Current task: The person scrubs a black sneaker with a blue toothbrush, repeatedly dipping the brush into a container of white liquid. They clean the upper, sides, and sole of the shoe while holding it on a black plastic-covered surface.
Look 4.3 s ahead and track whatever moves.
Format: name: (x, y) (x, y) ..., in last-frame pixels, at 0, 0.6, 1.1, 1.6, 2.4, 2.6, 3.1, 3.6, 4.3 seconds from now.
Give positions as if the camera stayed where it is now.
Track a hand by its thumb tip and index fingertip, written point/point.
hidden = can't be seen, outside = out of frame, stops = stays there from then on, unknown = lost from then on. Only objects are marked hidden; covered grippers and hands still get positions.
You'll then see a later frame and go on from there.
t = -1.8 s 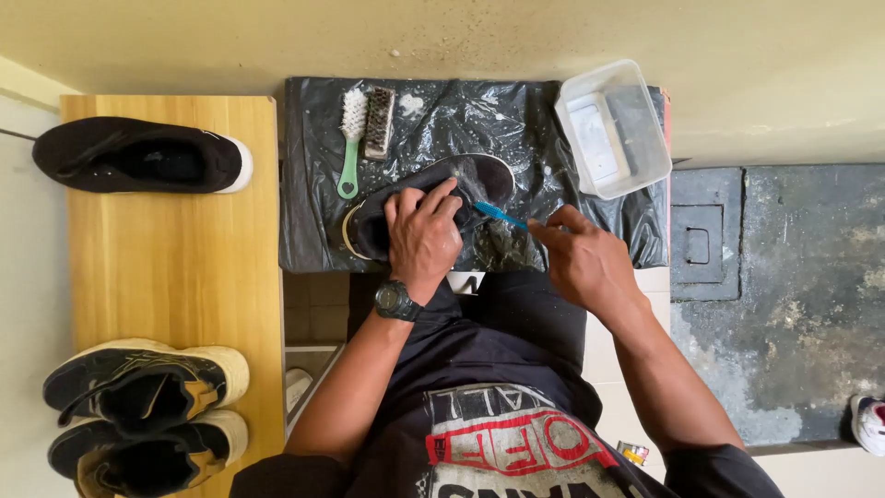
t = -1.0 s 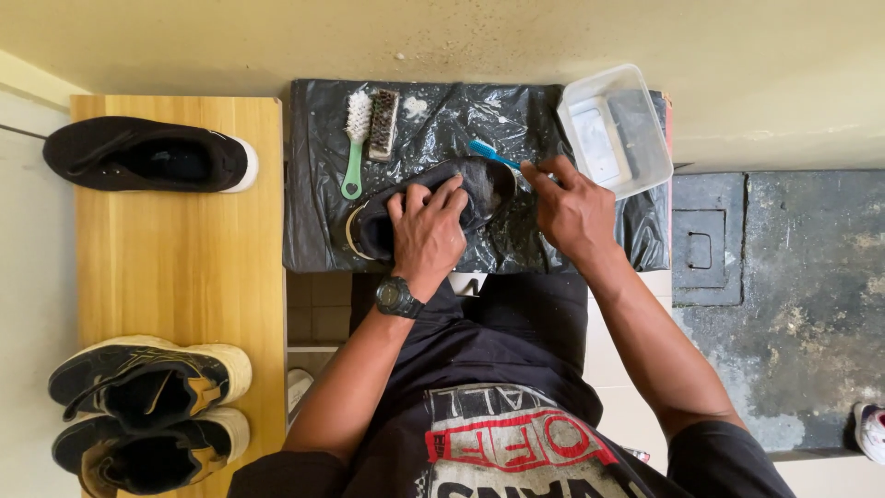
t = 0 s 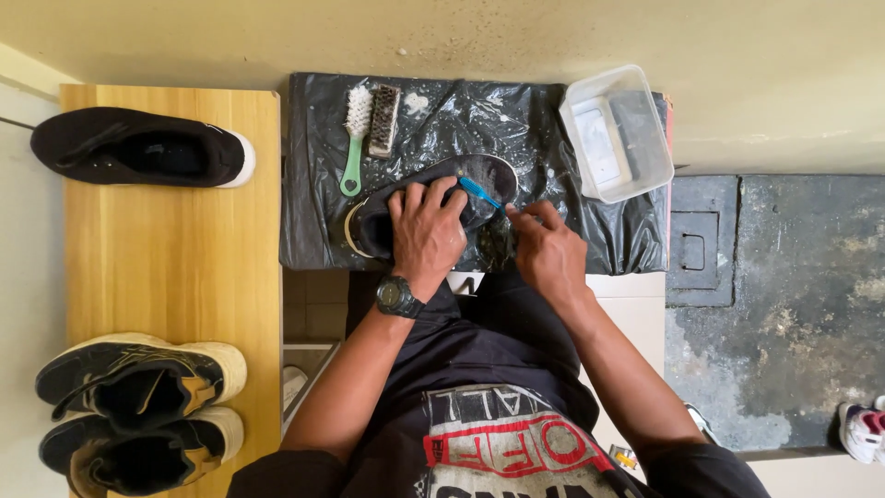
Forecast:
blue toothbrush: (488, 198) (491, 168) (503, 225) (512, 184) (504, 198) (509, 214) (518, 203) (514, 163) (515, 220)
left hand: (448, 209)/(458, 202) (449, 210)/(458, 200) (448, 208)/(464, 198) (467, 210)/(483, 192) stops
right hand: (525, 224)/(508, 213) (526, 205)/(507, 184) (543, 262)/(523, 243) (551, 215)/(528, 196) (540, 241)/(522, 215) (546, 254)/(528, 229) (555, 238)/(536, 216) (556, 199)/(532, 174) (551, 255)/(530, 237)

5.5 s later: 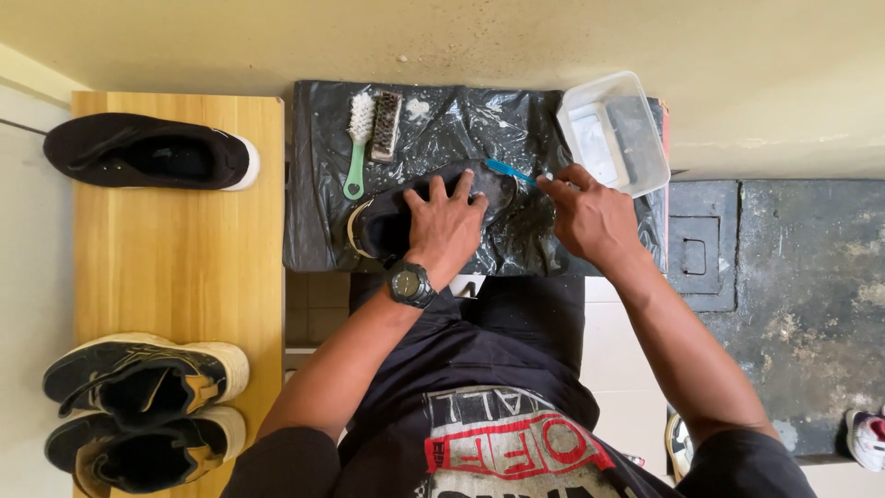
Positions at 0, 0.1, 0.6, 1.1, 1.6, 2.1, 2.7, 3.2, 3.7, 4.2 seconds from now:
blue toothbrush: (519, 174) (521, 180) (504, 234) (510, 225) (526, 171) (521, 211) (531, 197) (509, 165) (527, 180) (511, 228)
left hand: (470, 214)/(477, 202) (470, 214)/(478, 201) (469, 212)/(478, 200) (468, 209)/(477, 198) (467, 211)/(480, 195) (466, 215)/(484, 191) stops
right hand: (565, 195)/(543, 192) (569, 203)/(541, 197) (534, 267)/(517, 253) (542, 257)/(525, 238) (559, 202)/(544, 188) (543, 240)/(533, 231) (559, 231)/(545, 219) (538, 185)/(523, 177) (553, 211)/(545, 200) (533, 264)/(523, 246)

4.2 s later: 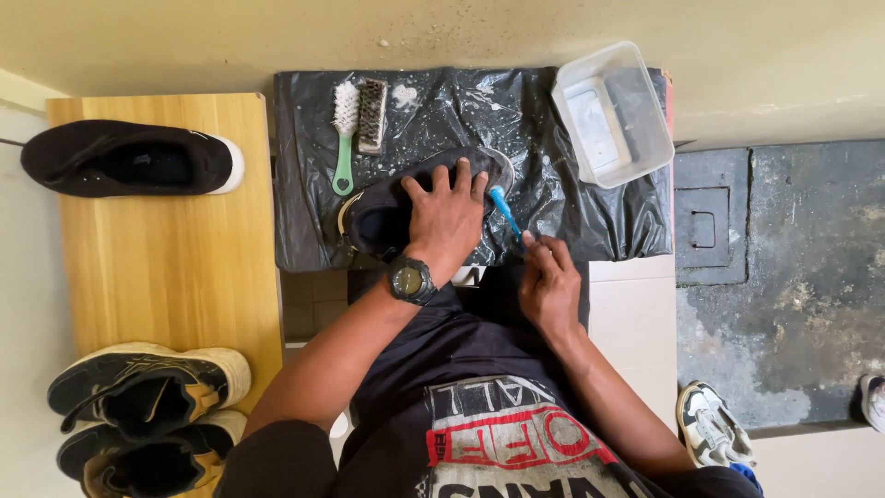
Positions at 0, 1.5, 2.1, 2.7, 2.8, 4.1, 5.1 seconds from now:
black sneaker with white sole: (425, 201) (422, 199) (425, 197) (427, 197) (428, 197) (411, 157) (411, 159)
blue toothbrush: (509, 217) (475, 158) (621, 143) (611, 103) (602, 103) (495, 149) (478, 162)
left hand: (474, 200)/(481, 175) (470, 200)/(480, 175) (459, 204)/(471, 169) (455, 222)/(465, 180) (457, 220)/(466, 177) (444, 129)/(417, 96) (443, 125)/(422, 104)
right hand: (533, 253)/(522, 236) (506, 190)/(490, 174) (644, 195)/(636, 165) (627, 140)/(615, 125) (624, 138)/(610, 123) (522, 196)/(512, 166) (504, 217)/(493, 186)

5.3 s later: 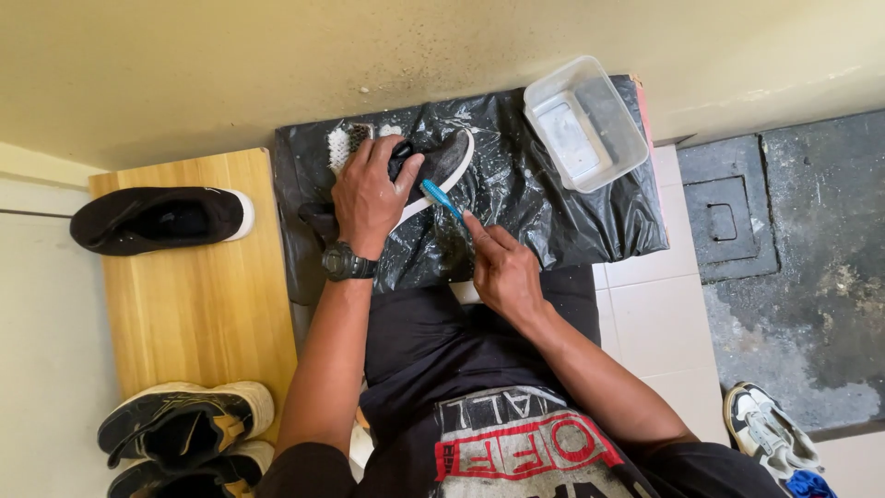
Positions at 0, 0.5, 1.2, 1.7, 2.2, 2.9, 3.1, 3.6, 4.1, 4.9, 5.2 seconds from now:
black sneaker with white sole: (398, 190) (396, 191) (401, 192) (399, 192) (397, 191) (403, 189) (402, 191) (402, 197) (427, 211) stops
blue toothbrush: (448, 205) (481, 161) (474, 182) (475, 175) (487, 132) (421, 224) (429, 218) (483, 163) (471, 210) (483, 221) (503, 192)
left hand: (421, 154)/(400, 139) (422, 158)/(399, 140) (427, 160)/(405, 142) (425, 163)/(404, 143) (425, 162)/(404, 144) (411, 151)/(399, 145) (408, 150)/(391, 156) (410, 164)/(391, 159) (441, 194)/(425, 193) (453, 204)/(430, 197) (445, 221)/(420, 213)
right hand: (484, 244)/(466, 217) (511, 208)/(494, 179) (502, 234)/(488, 205) (509, 221)/(492, 188) (522, 181)/(504, 147) (461, 264)/(439, 241) (471, 259)/(449, 235) (515, 215)/(497, 185) (490, 257)/(481, 226) (502, 265)/(494, 235) (524, 242)/(517, 207)

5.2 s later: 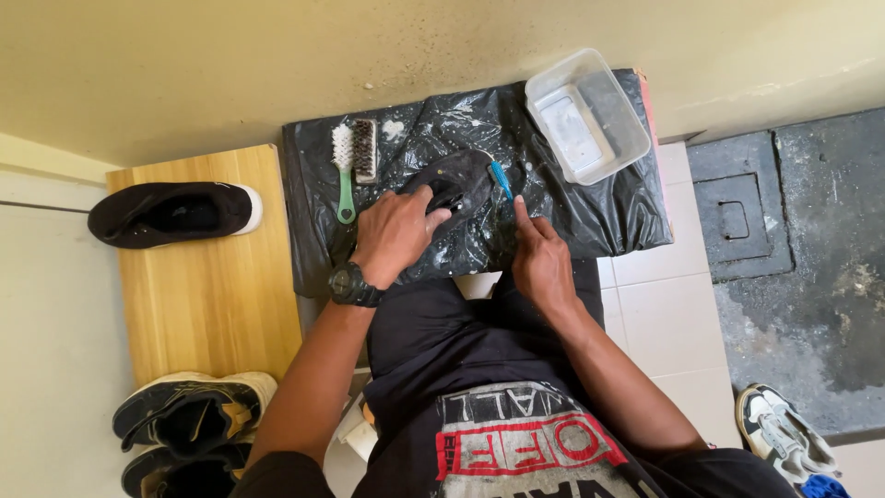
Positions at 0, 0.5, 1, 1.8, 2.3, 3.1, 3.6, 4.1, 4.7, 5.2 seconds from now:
black sneaker with white sole: (426, 208) (431, 209) (434, 204) (411, 194) (407, 188) (405, 188) (404, 187) (402, 187) (407, 187) (410, 189)
blue toothbrush: (505, 187) (472, 221) (445, 243) (457, 165) (431, 228) (432, 232) (431, 226) (415, 291) (438, 248) (405, 286)
left hand: (446, 215)/(423, 207) (438, 201)/(426, 191) (437, 195)/(420, 184) (395, 161)/(385, 163) (379, 160)/(379, 175) (395, 164)/(371, 164) (403, 173)/(368, 162) (402, 169)/(365, 155) (406, 171)/(367, 155) (409, 173)/(371, 154)
right hand: (526, 236)/(519, 201) (485, 275)/(481, 238) (472, 293)/(457, 258) (484, 213)/(471, 181) (464, 266)/(445, 238) (467, 266)/(445, 239) (466, 262)/(445, 235) (461, 313)/(429, 290) (482, 278)/(454, 255) (456, 299)/(420, 284)

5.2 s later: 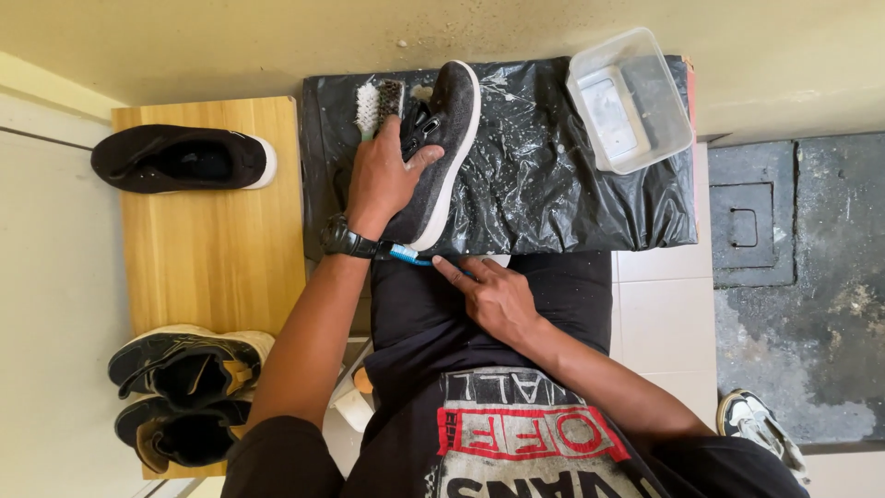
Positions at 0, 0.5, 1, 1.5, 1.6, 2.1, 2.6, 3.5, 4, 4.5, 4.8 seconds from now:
blue toothbrush: (419, 260) (442, 258) (445, 254) (417, 257) (416, 257) (451, 249) (460, 230) (445, 241) (467, 173) (443, 232) (438, 242)
left hand: (435, 142)/(395, 117) (443, 146)/(399, 118) (441, 148)/(400, 121) (441, 146)/(401, 118) (442, 147)/(401, 118) (442, 146)/(401, 117) (438, 144)/(399, 118) (426, 144)/(391, 117) (424, 141)/(388, 117) (416, 144)/(389, 128) (417, 140)/(393, 129)
right hand: (470, 279)/(435, 260) (496, 271)/(461, 257) (504, 260)/(465, 249) (472, 269)/(433, 252) (473, 270)/(432, 252) (507, 253)/(470, 242) (505, 242)/(482, 230) (489, 249)/(461, 235) (506, 198)/(483, 176) (484, 256)/(461, 250) (478, 264)/(457, 244)

